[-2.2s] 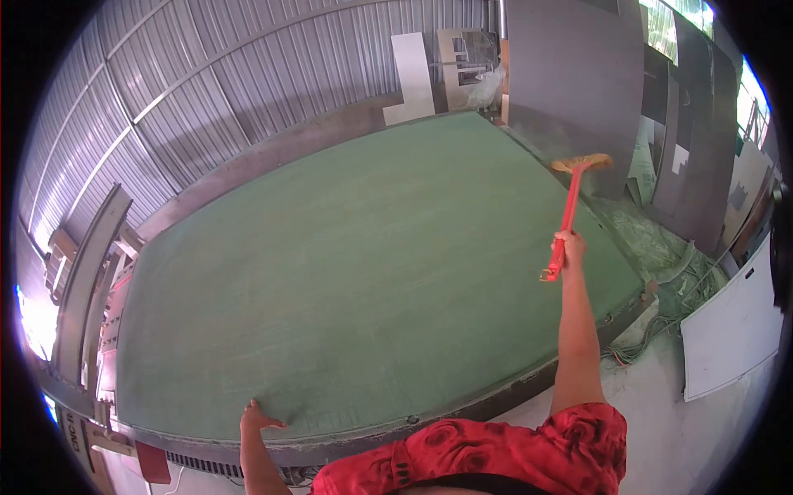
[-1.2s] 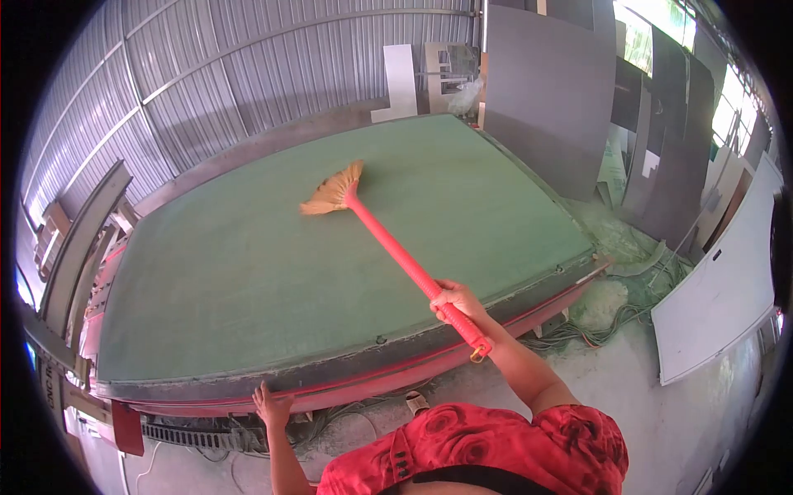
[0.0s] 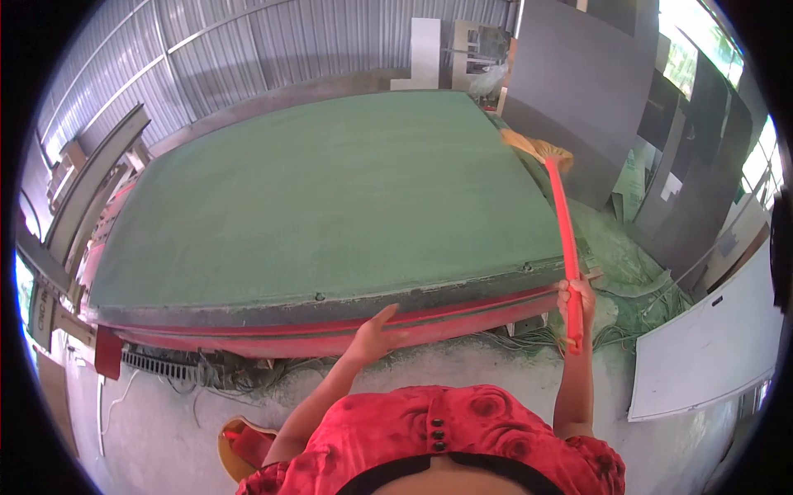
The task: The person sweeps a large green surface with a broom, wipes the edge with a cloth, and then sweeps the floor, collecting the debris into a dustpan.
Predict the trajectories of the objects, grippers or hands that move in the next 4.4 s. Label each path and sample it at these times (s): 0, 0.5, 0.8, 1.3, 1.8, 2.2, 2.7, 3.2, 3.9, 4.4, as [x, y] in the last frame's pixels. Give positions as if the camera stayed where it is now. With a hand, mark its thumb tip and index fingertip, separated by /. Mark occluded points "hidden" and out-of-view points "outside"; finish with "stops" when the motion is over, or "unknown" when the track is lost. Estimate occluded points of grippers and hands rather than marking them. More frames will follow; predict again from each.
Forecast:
straw broom with red handle: [566, 235] [403, 244] [352, 288] [478, 278] [600, 290] [515, 268] [588, 303] [608, 268] [342, 260] [425, 198]
left hand: [405, 336]/[392, 305] [387, 236]/[386, 227] [377, 299]/[364, 290] [444, 328]/[432, 311] [432, 355]/[425, 340] [460, 350]/[450, 337] [482, 356]/[473, 344] [425, 348]/[422, 343] [375, 272]/[364, 272] [404, 231]/[380, 223]
right hand: [574, 282]/[573, 269] [489, 362]/[479, 315] [445, 377]/[431, 347] [496, 348]/[497, 329] [584, 325]/[589, 315] [543, 373]/[544, 345] [583, 381]/[588, 359] [594, 323]/[599, 308] [419, 325]/[405, 291] [486, 277]/[475, 257]

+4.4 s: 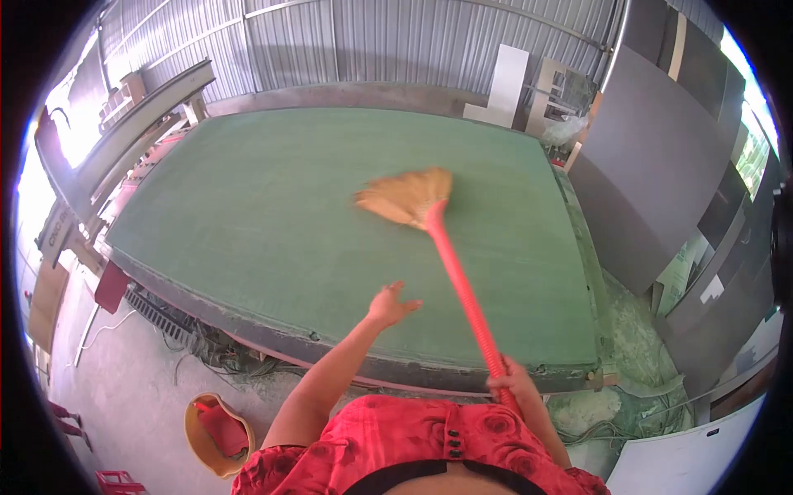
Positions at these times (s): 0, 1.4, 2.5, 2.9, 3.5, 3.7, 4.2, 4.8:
straw broom with red handle: [456, 275] [360, 144] [564, 176] [561, 202] [618, 291] [593, 307] [586, 380] [617, 406]
left hand: [420, 305]/[400, 282] [383, 321]/[343, 282] unknown
right hand: [488, 386]/[487, 357] [368, 166]/[364, 158] [554, 184]/[557, 185] [556, 215]/[558, 211] [601, 328]/[613, 308] [576, 358]/[588, 331] [566, 425]/[580, 401] [587, 464]/[611, 435]

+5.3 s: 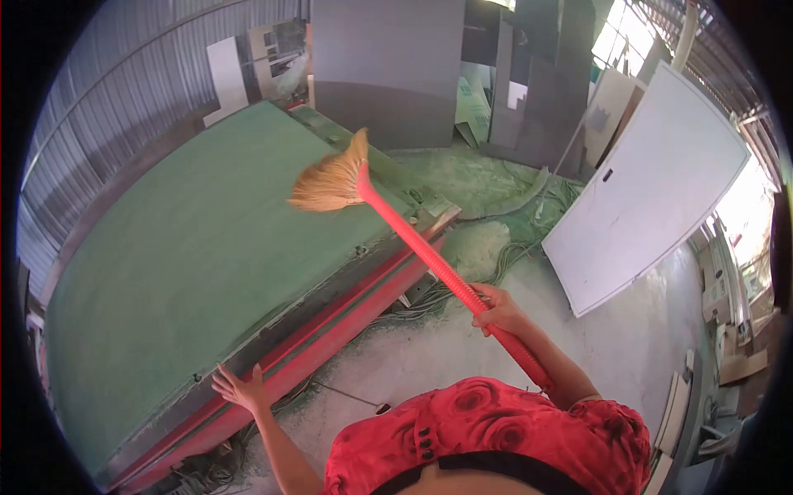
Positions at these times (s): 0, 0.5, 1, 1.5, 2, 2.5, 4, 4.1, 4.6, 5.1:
straw broom with red handle: [424, 251] [572, 233] [580, 264] [551, 208] [538, 192] [537, 177] [546, 159] [545, 156] [540, 156] [496, 187]
grey cloth rag: [415, 197] [415, 197] [415, 197] [415, 197] [415, 197] [415, 197] [495, 160] [504, 152] [507, 165] [485, 234]
left hand: [255, 368]/[218, 365] [389, 411]/[377, 406] [444, 398]/[425, 385] [453, 282]/[433, 268] [474, 230]/[450, 215] [446, 208]/[421, 202] [509, 156]/[502, 155] [506, 146]/[504, 149] [499, 164]/[499, 167] [463, 228]/[463, 230]
right hand: [475, 323]/[465, 287] [579, 298]/[579, 267] [582, 302]/[579, 290] [569, 256]/[563, 256] [560, 239]/[555, 239] [563, 213]/[560, 215] [567, 197]/[565, 198] [567, 194]/[564, 196] [564, 191]/[561, 194] [556, 212]/[551, 218]

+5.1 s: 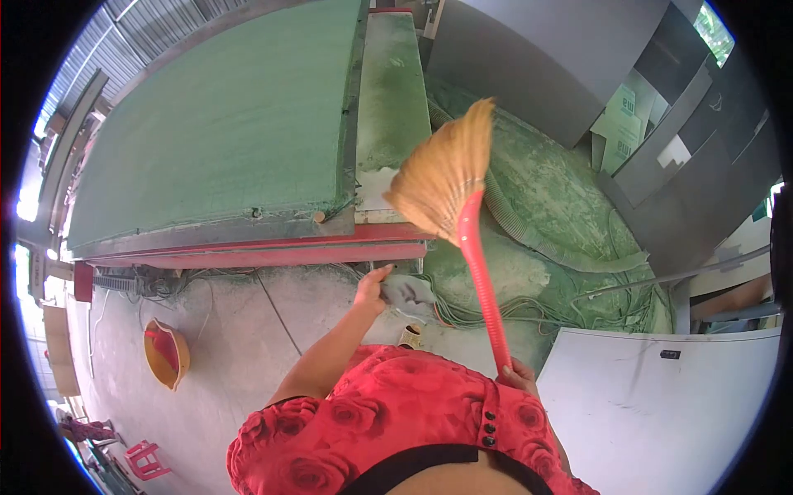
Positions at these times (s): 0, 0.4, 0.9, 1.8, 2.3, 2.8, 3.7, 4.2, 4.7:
straw broom with red handle: [472, 254] [508, 236] [474, 218] [512, 185] [423, 173] [503, 139] [446, 106] [509, 79] [452, 65]
grey cloth rag: [408, 296] [360, 294] [323, 297] [239, 246] [267, 201] stops
left hand: [386, 267]/[389, 268] [332, 277]/[333, 279] [291, 286]/[295, 286] [190, 239]/[192, 236] [309, 199]/[281, 174] [302, 204]/[278, 179] [355, 125]/[326, 102] unknown
right hand: [507, 368]/[501, 363] [517, 300]/[513, 302] [502, 305]/[496, 304] [517, 218]/[513, 224] [453, 219]/[452, 226] [501, 150]/[501, 159] [478, 138]/[475, 147] [514, 85]/[512, 92] [478, 87]/[476, 94]

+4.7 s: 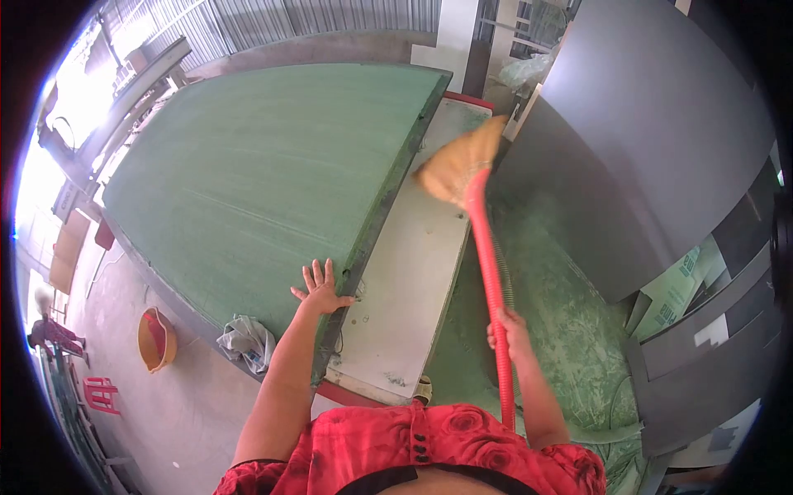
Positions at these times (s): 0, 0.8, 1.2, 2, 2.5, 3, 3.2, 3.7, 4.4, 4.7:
straw broom with red handle: [487, 260] [544, 254] [513, 281] [555, 314] [522, 293] [491, 239] [512, 227] [530, 186] [516, 166] [492, 147]
right hand: [503, 308]/[498, 310] [537, 260]/[538, 266] [526, 341]/[524, 339] [537, 362]/[547, 344] [502, 373]/[515, 346] [501, 291]/[501, 275] [518, 271]/[519, 259] [517, 219]/[523, 209] [502, 180]/[507, 178] [483, 162]/[486, 157]

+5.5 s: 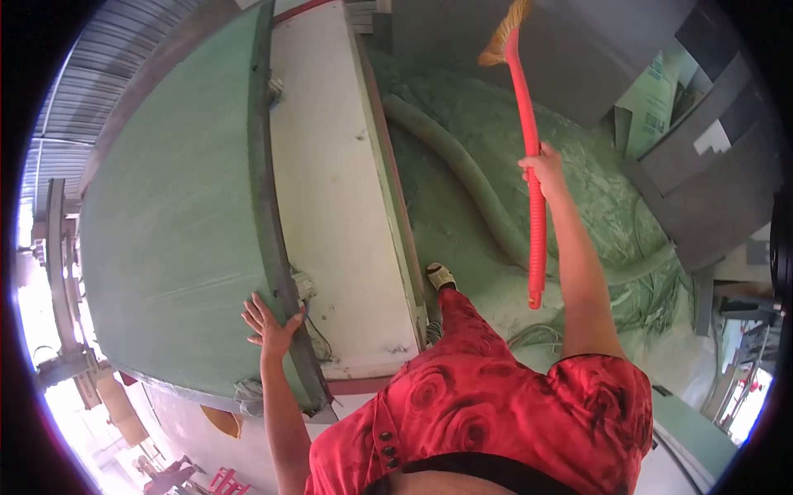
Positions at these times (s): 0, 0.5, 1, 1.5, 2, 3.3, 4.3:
straw broom with red handle: [532, 142] [556, 342] [567, 411] [585, 385] [573, 365] [574, 383] [570, 386]
right hand: [520, 161]/[527, 148] [545, 366]/[555, 345] [551, 430]/[559, 416] [567, 397]/[575, 389] [555, 388]/[559, 385] [552, 412]/[558, 405] [546, 421]/[557, 410]

